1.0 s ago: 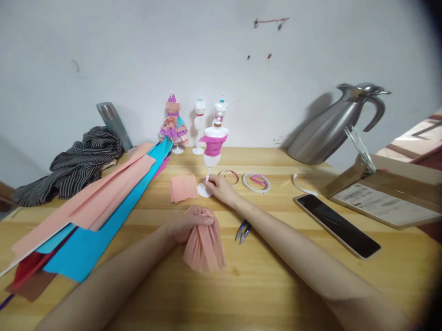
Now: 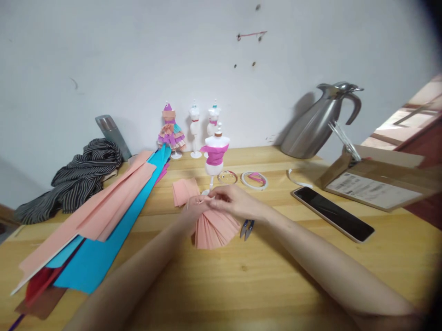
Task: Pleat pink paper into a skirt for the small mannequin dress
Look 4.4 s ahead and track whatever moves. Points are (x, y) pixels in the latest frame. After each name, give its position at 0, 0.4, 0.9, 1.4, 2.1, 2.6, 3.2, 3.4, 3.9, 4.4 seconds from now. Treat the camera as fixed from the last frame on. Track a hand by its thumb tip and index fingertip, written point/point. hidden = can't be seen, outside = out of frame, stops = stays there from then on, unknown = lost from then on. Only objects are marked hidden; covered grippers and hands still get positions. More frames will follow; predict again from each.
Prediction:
pleated peach-pink paper: (214, 226) (225, 224) (234, 217) (232, 219) (227, 226) (227, 229) stops
magenta paper scrap: (256, 178) (256, 178) (256, 178) (256, 178) (256, 178) (256, 178) (257, 178) (258, 178) (259, 177) (239, 180)
left hand: (221, 203)/(219, 208) (219, 197)/(227, 198) (222, 209)/(220, 201) (217, 210)/(215, 199) (205, 218)/(205, 204) (202, 213)/(197, 209) (207, 203)/(202, 212) (209, 204)/(205, 213) stops
right hand: (211, 203)/(211, 206) (217, 202)/(217, 200) (226, 198)/(229, 195) (226, 200)/(232, 198) (228, 213)/(226, 209) (237, 207)/(234, 206) (255, 185)/(255, 188) (257, 180)/(255, 181) (261, 173)/(261, 174) (243, 184)/(239, 186)

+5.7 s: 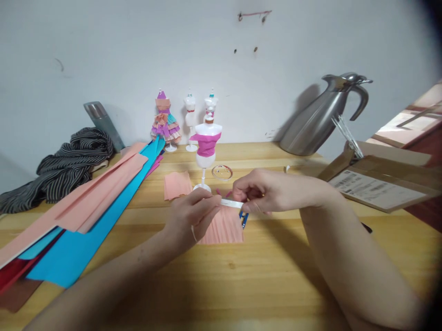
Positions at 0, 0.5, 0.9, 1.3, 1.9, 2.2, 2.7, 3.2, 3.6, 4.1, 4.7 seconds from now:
white tape roll: (235, 201) (231, 200) (231, 194) (236, 190) (240, 191) (239, 196) (238, 194) (239, 193) (234, 185) (228, 185) (223, 190)
left hand: (214, 205)/(222, 203) (215, 207)/(212, 213) (209, 200)/(205, 204) (203, 190)/(198, 201) (198, 183)/(190, 187) (195, 185)/(190, 189) (196, 188)/(192, 190) (197, 191)/(193, 194) (204, 193)/(198, 196) (207, 195)/(202, 198) (204, 207)/(199, 208)
right hand: (243, 213)/(248, 211) (239, 206)/(244, 207) (232, 200)/(238, 203) (232, 194)/(239, 195) (222, 176)/(235, 183) (221, 174)/(231, 184) (228, 164)/(229, 189) (230, 158)/(227, 182) (237, 151)/(226, 169) (254, 147)/(219, 153) (255, 171)/(219, 173)

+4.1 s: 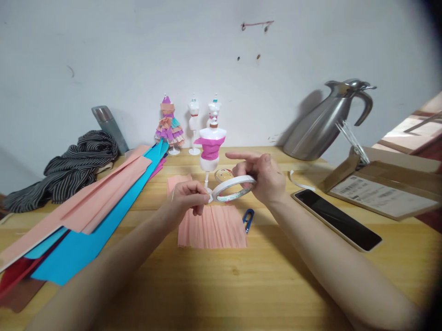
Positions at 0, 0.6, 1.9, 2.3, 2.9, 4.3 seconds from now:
white tape roll: (233, 188) (229, 194) (222, 197) (217, 192) (224, 197) (227, 175)
left hand: (211, 198)/(206, 201) (208, 210)/(203, 211) (211, 215)/(212, 214) (209, 210)/(209, 212) (206, 215)/(209, 217) (205, 210)/(220, 203)
right hand: (259, 152)/(224, 157) (260, 175)/(224, 176) (242, 190)/(244, 194) (241, 180)/(236, 185) (251, 174)/(254, 175) (260, 219)/(251, 221)

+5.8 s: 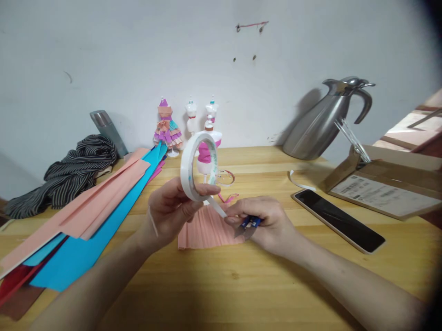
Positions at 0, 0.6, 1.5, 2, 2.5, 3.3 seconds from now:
white tape roll: (200, 166) (201, 173) (212, 179) (219, 184) (209, 176) (210, 182)
blue thread snips: (249, 225) (244, 210) (237, 213) (237, 218) (251, 205) (271, 223)
left hand: (203, 201)/(211, 190) (207, 207)/(222, 192) (217, 208)/(229, 197) (219, 214)/(230, 205) (215, 206)/(223, 200) (216, 225)/(230, 211)
right hand: (226, 221)/(229, 229) (241, 209)/(232, 216) (232, 215)/(231, 212) (229, 218)/(230, 225) (239, 210)/(247, 217) (227, 246)/(210, 231)

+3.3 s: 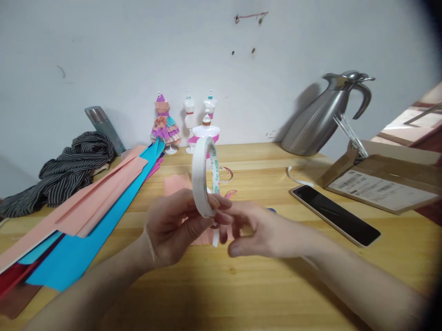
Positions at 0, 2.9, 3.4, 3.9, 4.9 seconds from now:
white tape roll: (207, 177) (218, 180) (222, 181) (240, 210) (225, 197)
left hand: (213, 220)/(226, 205) (219, 222)/(237, 209) (213, 212)/(224, 204) (231, 237)/(238, 237) (205, 200)/(208, 212)

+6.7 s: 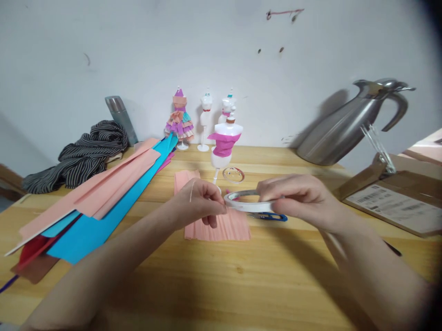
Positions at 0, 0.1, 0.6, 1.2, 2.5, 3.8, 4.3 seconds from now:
pleated peach-pink paper: (217, 226) (217, 226) (217, 226) (217, 226) (217, 226) (292, 236) (280, 242)
white tape roll: (251, 200) (280, 207) (279, 192) (235, 206) (218, 201) (218, 237) (212, 246)
left hand: (226, 209)/(221, 211) (220, 206)/(216, 208) (195, 193)/(180, 203) (216, 182)/(235, 210) (206, 195)/(196, 216) (223, 278)/(208, 246) (236, 223)/(248, 207)
right hand: (284, 205)/(275, 217) (310, 208)/(295, 221) (305, 188)/(295, 198) (263, 195)/(241, 208) (240, 188)/(212, 195) (284, 206)/(288, 205) (273, 212)/(276, 210)

